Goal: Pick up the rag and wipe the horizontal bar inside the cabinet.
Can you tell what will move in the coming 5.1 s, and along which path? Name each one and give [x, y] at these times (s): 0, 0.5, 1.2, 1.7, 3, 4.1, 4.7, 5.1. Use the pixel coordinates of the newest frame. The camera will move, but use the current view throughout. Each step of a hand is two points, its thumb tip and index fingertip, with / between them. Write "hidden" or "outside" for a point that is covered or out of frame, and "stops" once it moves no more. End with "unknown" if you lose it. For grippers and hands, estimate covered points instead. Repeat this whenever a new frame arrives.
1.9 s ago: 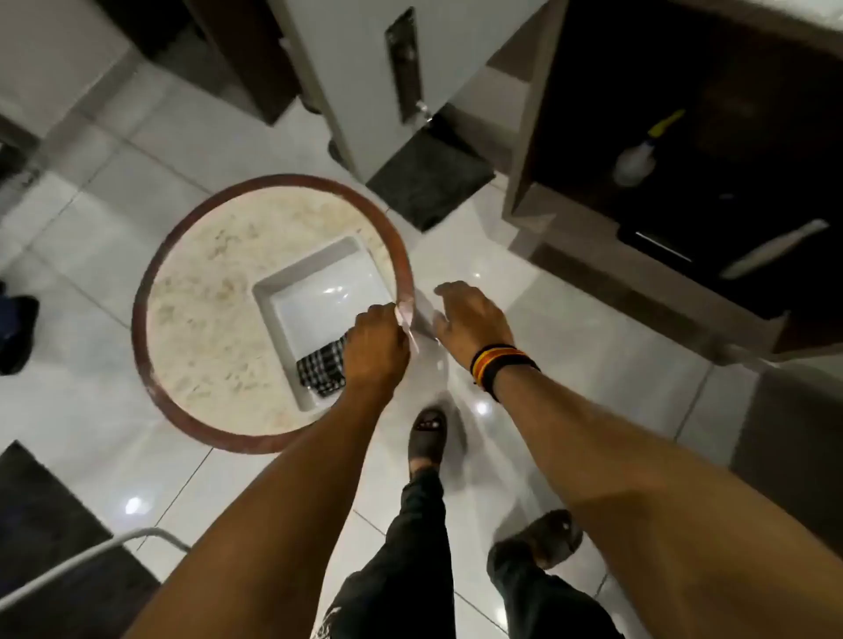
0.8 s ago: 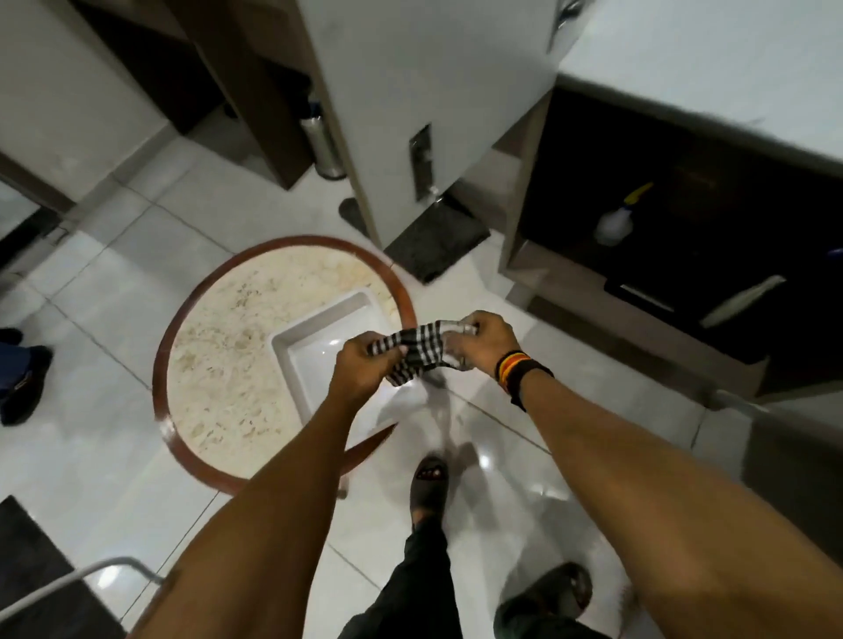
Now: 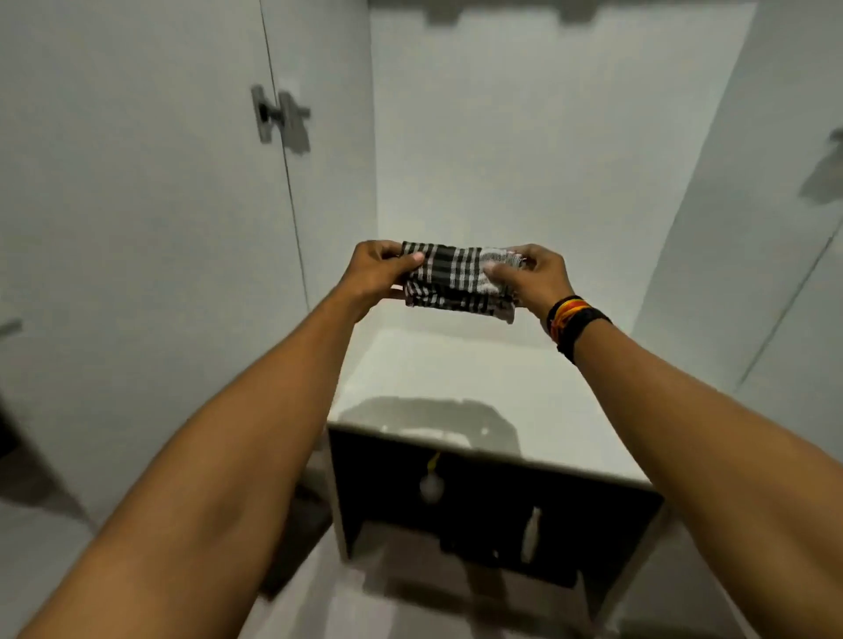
black and white checkered rag: [458, 279] outside outside outside outside outside outside outside
left hand: [420, 258]/[416, 263] outside outside outside outside outside outside outside
right hand: [486, 266]/[503, 260] outside outside outside outside outside outside outside

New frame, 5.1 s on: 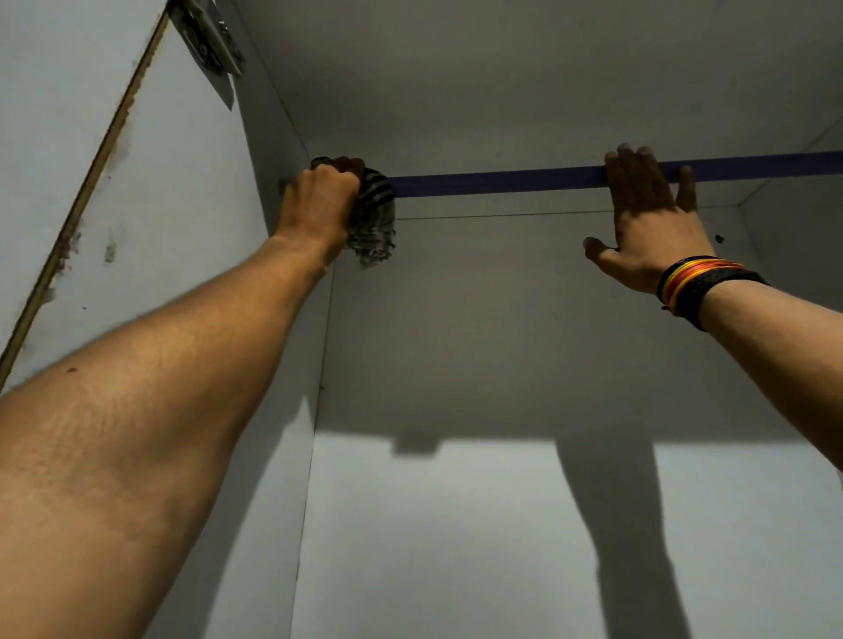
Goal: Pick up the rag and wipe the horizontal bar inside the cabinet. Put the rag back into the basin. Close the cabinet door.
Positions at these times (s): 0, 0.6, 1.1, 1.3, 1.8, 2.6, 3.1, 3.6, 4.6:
black and white checkered rag: [365, 208] [390, 199] [668, 188] [660, 189] [644, 347] hidden hidden hidden hidden
left hand: [348, 208]/[350, 182] [363, 206]/[360, 198] [631, 181]/[632, 177] [634, 193]/[590, 144] [587, 285]/[579, 377] outside unknown
right hand: [588, 241]/[619, 153] [603, 235]/[625, 154] [642, 221]/[648, 221] [662, 222]/[660, 215] [643, 338]/[643, 343] outside unknown

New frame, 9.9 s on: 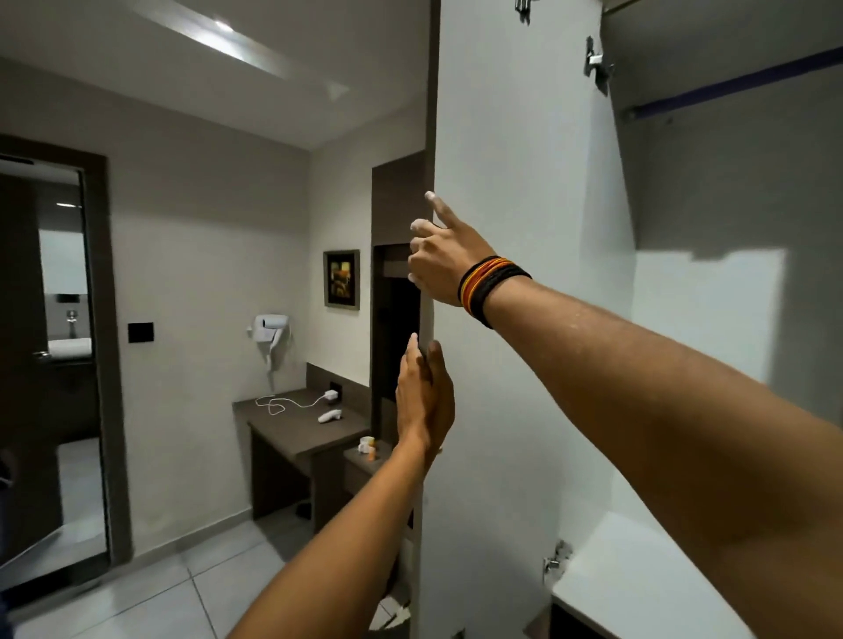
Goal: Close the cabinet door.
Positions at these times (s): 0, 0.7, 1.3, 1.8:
wooden cabinet door without lock: [501, 349] [602, 377] [687, 296] [674, 317]
left hand: [433, 338]/[417, 330] [576, 358]/[597, 383] [816, 365]/[821, 399] [814, 370]/[819, 394]
right hand: [423, 267]/[437, 267] [628, 267]/[630, 265] outside/[804, 249] outside/[826, 234]

